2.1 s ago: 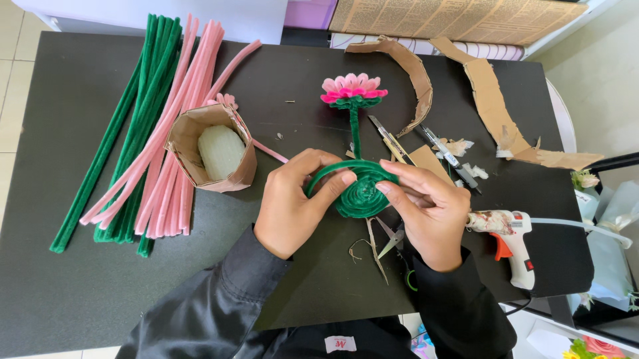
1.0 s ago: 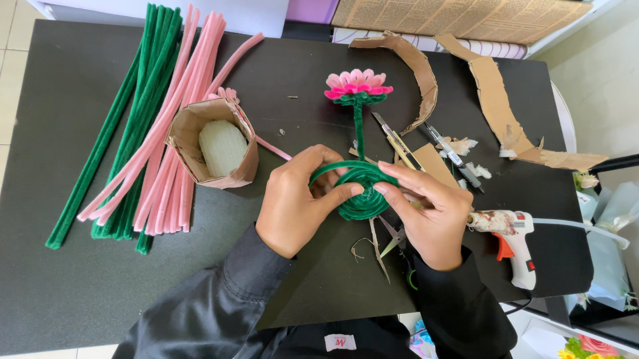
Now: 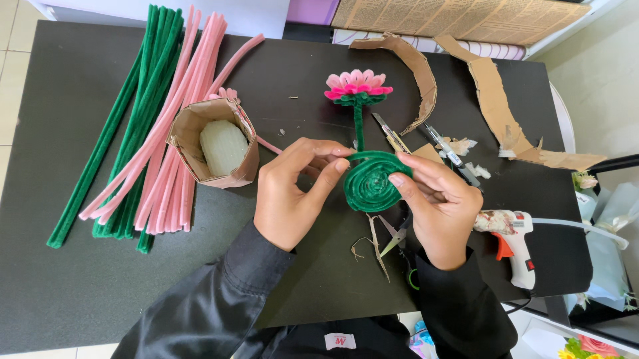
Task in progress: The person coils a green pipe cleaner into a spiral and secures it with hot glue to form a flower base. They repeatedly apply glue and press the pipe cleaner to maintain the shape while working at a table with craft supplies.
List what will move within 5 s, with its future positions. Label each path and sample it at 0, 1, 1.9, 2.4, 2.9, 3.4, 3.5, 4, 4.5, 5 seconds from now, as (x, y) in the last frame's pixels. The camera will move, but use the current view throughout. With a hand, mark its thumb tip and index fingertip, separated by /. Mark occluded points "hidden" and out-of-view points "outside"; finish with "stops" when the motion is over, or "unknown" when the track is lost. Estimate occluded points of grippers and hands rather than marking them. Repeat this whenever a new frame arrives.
green pipe cleaner spiral: (375, 182) (377, 182) (357, 170) (362, 172) (363, 171) (367, 179) (367, 179) (370, 176) (369, 182) (374, 170)
left hand: (347, 160)/(348, 153) (351, 169)/(364, 167) (329, 157)/(339, 156) (339, 163)/(345, 165) (339, 160)/(344, 162) (344, 163)/(349, 168) (344, 166)/(349, 171) (339, 165)/(355, 160) (354, 172)/(357, 167) (339, 166)/(350, 153)
right hand: (395, 174)/(404, 154) (396, 171)/(405, 151) (387, 180)/(385, 172) (387, 178)/(387, 174) (388, 176)/(385, 170) (384, 181)/(380, 166) (377, 187)/(379, 174) (387, 183)/(387, 176) (388, 177)/(389, 153) (400, 171)/(396, 165)

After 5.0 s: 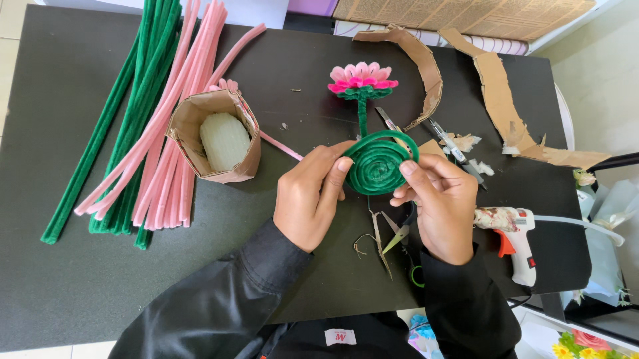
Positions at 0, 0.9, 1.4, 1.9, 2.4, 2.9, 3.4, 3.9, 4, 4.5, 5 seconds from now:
green pipe cleaner spiral: (379, 166) (377, 161) (369, 165) (379, 194) (380, 188) (377, 192) (389, 186) (385, 187) (384, 187) (384, 191) (386, 198)
left hand: (344, 161)/(355, 148) (329, 159)/(341, 142) (343, 154)/(334, 146) (374, 180)/(357, 158) (364, 174)/(346, 162) (371, 179)/(354, 169) (373, 181)/(370, 156) (368, 174)/(359, 149) (369, 174)/(356, 152) (352, 152)/(349, 144) (356, 182)/(367, 185)
right hand: (405, 167)/(401, 160) (405, 163)/(400, 161) (382, 177)/(378, 174) (394, 176)/(395, 164) (399, 167)/(401, 154) (384, 176)/(391, 163) (401, 163)/(408, 148) (399, 163)/(406, 151) (400, 163)/(404, 151) (398, 164)/(402, 154) (396, 171)/(399, 165)

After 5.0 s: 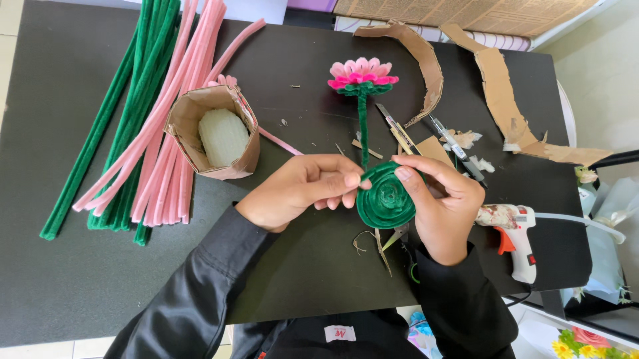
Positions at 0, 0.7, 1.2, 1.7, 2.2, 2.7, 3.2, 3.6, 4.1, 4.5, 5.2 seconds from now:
green pipe cleaner spiral: (386, 195) (392, 194) (391, 186) (329, 146) (212, 126) (216, 124) (209, 130) (210, 133) (210, 138) (212, 143) (219, 156)
left hand: (357, 179)/(368, 182) (365, 185)/(365, 173) (365, 168)/(366, 167) (297, 151)/(290, 156) (136, 108)/(159, 104) (160, 111)/(170, 91) (172, 129)/(166, 98) (171, 112)/(161, 108) (180, 117)/(169, 114) (177, 116)/(176, 120) (184, 125)/(180, 155)
right hand: (397, 168)/(400, 162) (404, 165)/(408, 159) (406, 158)/(407, 151) (337, 103)/(334, 92) (170, 91)/(167, 96) (185, 82)/(180, 75) (174, 88)/(170, 84) (179, 92)/(176, 89) (179, 99)/(176, 98) (179, 106)/(175, 105) (224, 115)/(220, 113)

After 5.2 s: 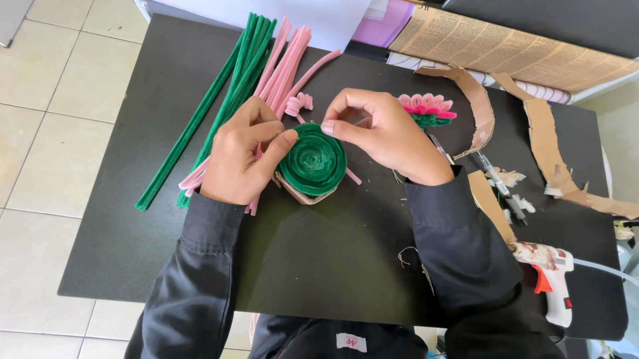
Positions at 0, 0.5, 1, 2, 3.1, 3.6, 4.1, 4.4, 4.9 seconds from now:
green pipe cleaner spiral: (313, 160) (311, 158) (308, 158) (317, 165) (313, 159) (325, 139) (441, 187) (482, 200) (477, 183)
left hand: (293, 130)/(280, 154) (293, 135)/(288, 128) (277, 128)/(285, 127) (302, 153)/(304, 135) (292, 132)/(289, 136) (307, 139)/(282, 100) (408, 194)/(410, 164) (445, 213)/(456, 194) (451, 184)/(446, 175)
right hand: (324, 126)/(320, 124) (326, 130)/(325, 128) (319, 129)/(318, 123) (339, 159)/(357, 171) (311, 174)/(303, 120) (321, 140)/(341, 126) (453, 193)/(469, 132) (494, 201)/(513, 149) (601, 281)/(566, 193)

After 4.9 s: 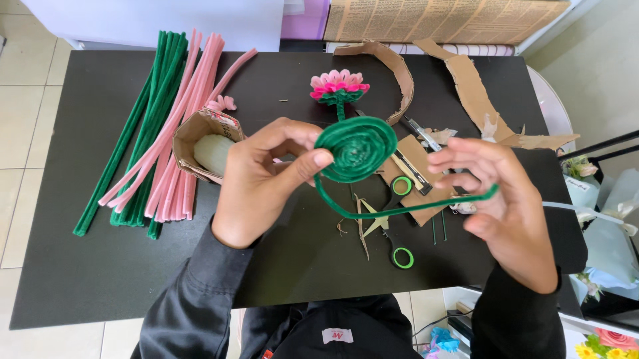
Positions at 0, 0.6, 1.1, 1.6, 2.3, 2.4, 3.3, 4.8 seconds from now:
green pipe cleaner spiral: (354, 150) (328, 136) (340, 139) (358, 137) (368, 143) (368, 142) (368, 143) (386, 164)
white hot glue gun: (477, 204) (499, 212) (546, 226) (473, 211) (442, 197) (443, 197) (456, 193) (491, 187)
left hand: (328, 155)/(325, 148) (305, 150)/(291, 136) (319, 159)/(305, 142) (338, 157)/(329, 148) (351, 164)/(340, 156) (349, 163)/(339, 155) (349, 164)/(339, 156) (364, 177)/(359, 170)
right hand: (471, 222)/(450, 145) (483, 239)/(522, 236) (518, 232)/(533, 237) (441, 236)/(470, 240) (414, 221)/(433, 212) (416, 221)/(436, 208) (429, 217)/(446, 219) (461, 210)/(472, 219)

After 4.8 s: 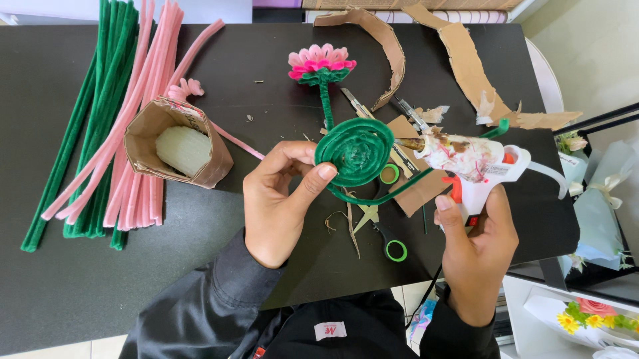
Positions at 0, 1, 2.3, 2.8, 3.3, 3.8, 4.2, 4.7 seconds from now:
green pipe cleaner spiral: (354, 153) (364, 163) (367, 168) (365, 167) (360, 166) (330, 143) (297, 120) (333, 129)
white hot glue gun: (477, 169) (487, 170) (496, 177) (493, 177) (486, 177) (545, 220) (466, 189) (467, 192)
left hand: (330, 169)/(325, 160) (349, 177)/(335, 178) (351, 181)/(341, 183) (346, 180)/(334, 179) (337, 175)/(327, 174) (307, 159)/(295, 152) (269, 141)/(264, 136) (303, 153)/(298, 139)
right hand: (444, 196)/(456, 205) (451, 199)/(465, 208) (460, 205)/(470, 214) (461, 206)/(473, 219) (455, 207)/(469, 212) (487, 236)/(521, 211) (454, 215)/(476, 208) (368, 239)/(352, 198)

